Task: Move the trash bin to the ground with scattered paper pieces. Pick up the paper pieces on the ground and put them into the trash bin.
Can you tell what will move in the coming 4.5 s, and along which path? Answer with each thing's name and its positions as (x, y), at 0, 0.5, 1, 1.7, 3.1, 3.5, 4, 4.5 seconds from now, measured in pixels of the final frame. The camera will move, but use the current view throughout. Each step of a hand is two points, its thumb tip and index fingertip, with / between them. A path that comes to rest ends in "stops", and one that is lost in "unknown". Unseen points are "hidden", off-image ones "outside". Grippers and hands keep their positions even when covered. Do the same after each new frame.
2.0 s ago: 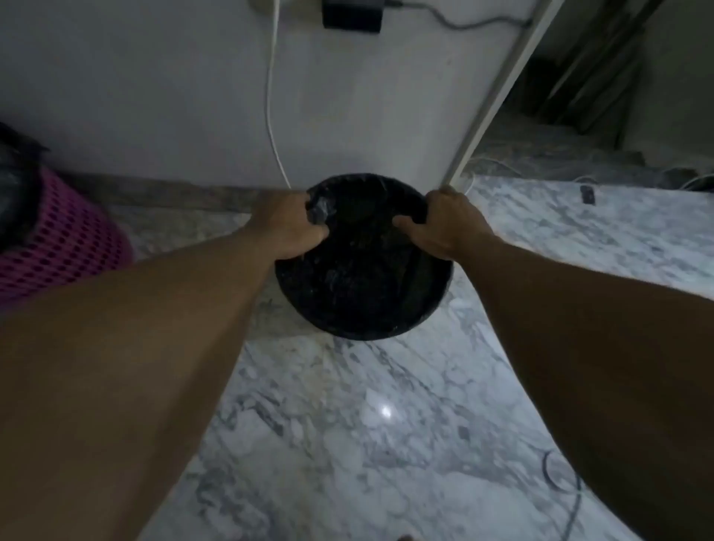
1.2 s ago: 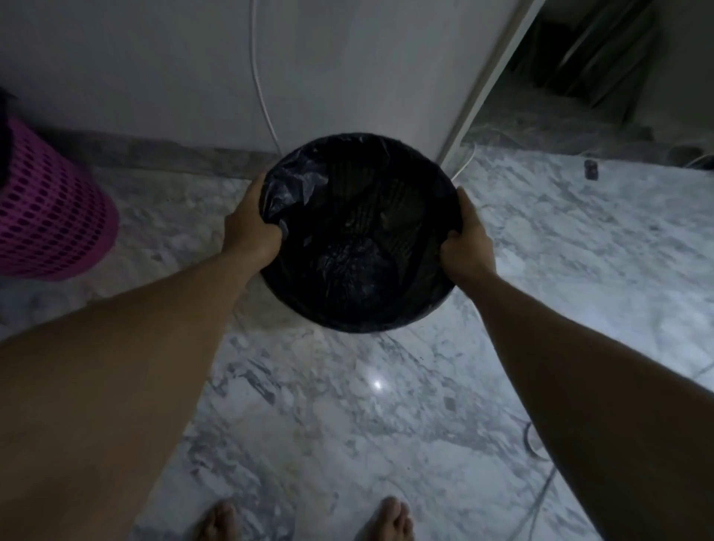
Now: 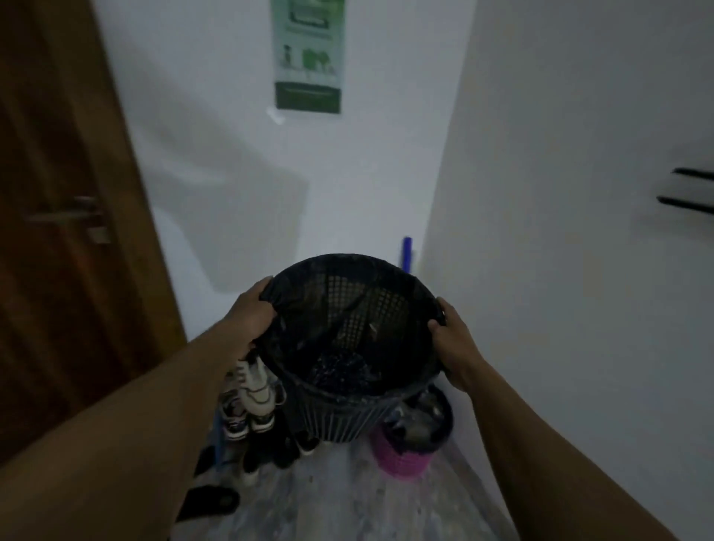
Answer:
black mesh trash bin with liner: (350, 340) outside hidden hidden hidden hidden hidden hidden
left hand: (271, 314)/(285, 280) outside unknown
right hand: (433, 326)/(433, 301) (27, 321)/(13, 282) unknown

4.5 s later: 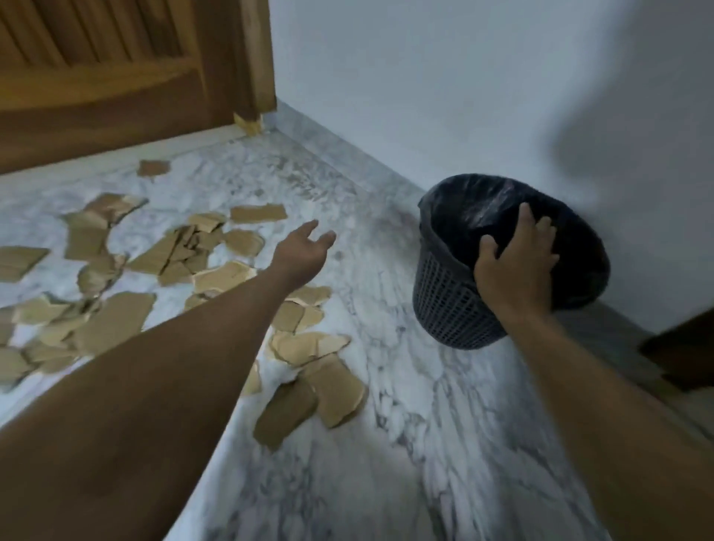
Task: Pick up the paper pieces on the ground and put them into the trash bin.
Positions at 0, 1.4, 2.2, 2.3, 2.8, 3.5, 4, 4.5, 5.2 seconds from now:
handful of torn cardboard pieces: (296, 329) (181, 350) (265, 241) (311, 208) (488, 197) hidden hidden hidden hidden
handful of cardboard pieces with a pale ribbed scrap: hidden outside outside outside outside outside (50, 489) (47, 437) outside
left hand: (333, 231)/(316, 222) (179, 360)/(117, 349) (220, 228)/(212, 230) (271, 184)/(261, 187) (488, 169)/(475, 172) (209, 343)/(183, 332) outside (2, 491)/outside outside
right hand: (490, 235)/(528, 205) (187, 332)/(218, 308) (260, 213)/(291, 205) (315, 170)/(343, 165) (541, 162)/(550, 160) (322, 272)/(335, 239) (167, 437)/(192, 369) (41, 431)/(78, 370) outside

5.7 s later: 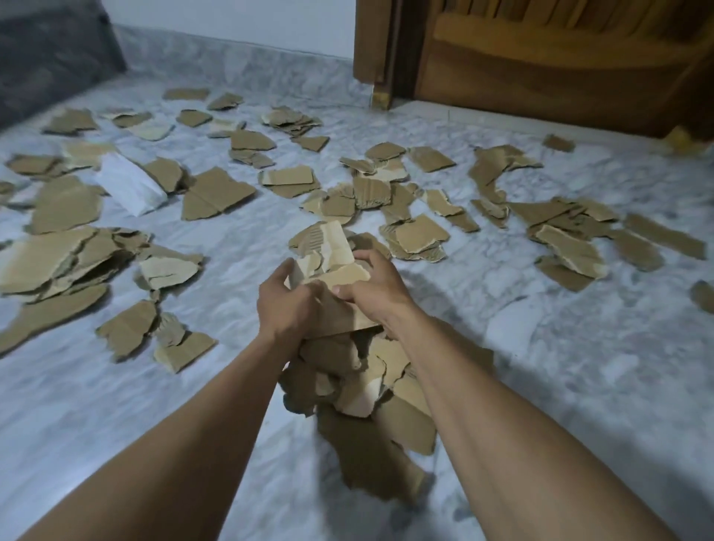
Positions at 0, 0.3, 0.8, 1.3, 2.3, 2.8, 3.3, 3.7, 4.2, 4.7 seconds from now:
handful of cardboard pieces with a pale ribbed scrap: (332, 296) (428, 289) hidden hidden hidden hidden hidden hidden hidden hidden
handful of cardboard pieces with a red-printed scrap: (571, 236) (571, 236) (571, 236) (571, 236) (571, 236) (570, 241) (535, 233) (524, 247) (539, 285) (526, 297)
left hand: (319, 283)/(288, 260) (401, 272)/(383, 244) outside unknown
right hand: (335, 287)/(353, 256) (431, 268)/(449, 232) outside unknown

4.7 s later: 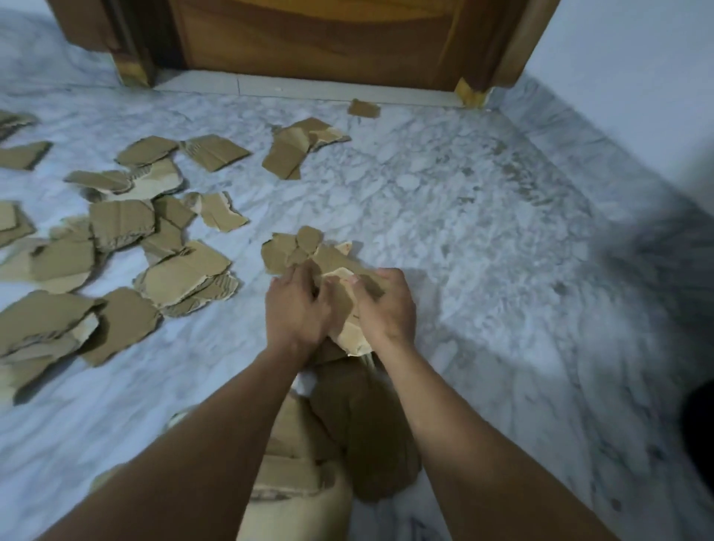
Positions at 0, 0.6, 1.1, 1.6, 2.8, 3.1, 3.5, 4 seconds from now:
handful of cardboard pieces with a red-printed scrap: (344, 312) (683, 285) outside hidden hidden hidden hidden hidden
handful of small torn cardboard pieces: hidden hidden hidden hidden (241, 354) (216, 365) (223, 385) (235, 421)
left hand: (330, 275)/(321, 278) (672, 187)/(628, 187) outside outside (229, 379)/(156, 335) (144, 417)/(49, 379) (184, 373)/(109, 360) (183, 404)/(165, 384)
right hand: (355, 275)/(371, 271) outside outside outside (271, 300)/(291, 270) (262, 265)/(293, 236) (206, 355)/(235, 298) (214, 394)/(249, 357)

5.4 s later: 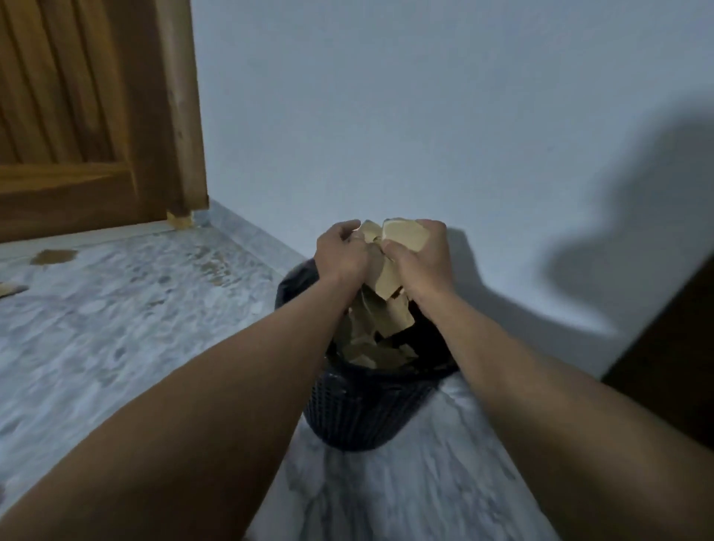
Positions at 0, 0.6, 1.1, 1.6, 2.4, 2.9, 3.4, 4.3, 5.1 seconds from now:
black mesh trash bin with liner: (363, 374) (356, 351) (170, 291) (71, 314) (123, 307) stops
handful of small torn cardboard pieces: (387, 268) (363, 351) hidden hidden hidden hidden hidden hidden hidden
left hand: (354, 233)/(361, 225) (275, 317)/(286, 294) (38, 265)/(56, 239) outside outside outside outside outside outside
right hand: (383, 240)/(410, 223) (445, 321)/(430, 309) (251, 256)/(253, 239) (113, 248)/(170, 243) outside outside outside outside outside

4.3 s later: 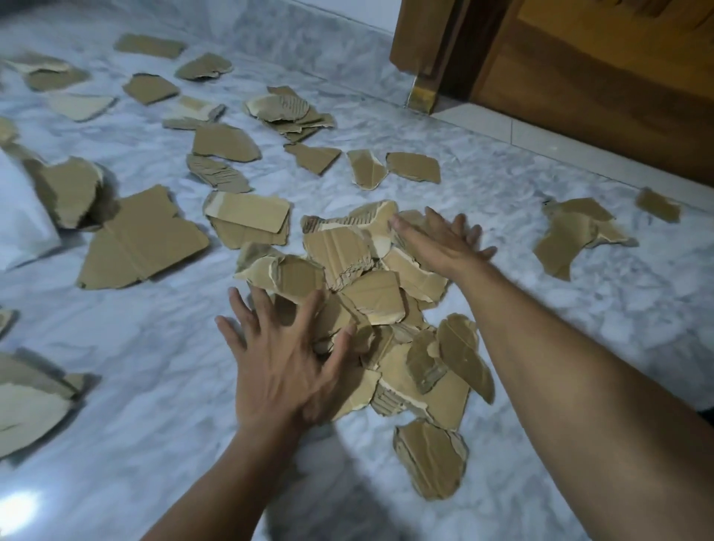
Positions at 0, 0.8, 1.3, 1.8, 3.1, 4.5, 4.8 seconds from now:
large handful of torn cardboard pieces: (351, 301) (315, 320) (453, 328) hidden outside hidden hidden
small pile of cardboard scraps: hidden hidden hidden hidden (437, 401) (436, 228) (444, 231)
small cluster of brown cardboard scraps: (575, 234) (575, 234) (575, 234) (575, 234) (575, 234) (597, 205) (606, 206)
left hand: (351, 323)/(321, 291) (297, 317)/(298, 303) (455, 302)/(421, 254) unknown
right hand: (392, 216)/(420, 210) (316, 299)/(343, 274) (497, 267)/(522, 243) unknown

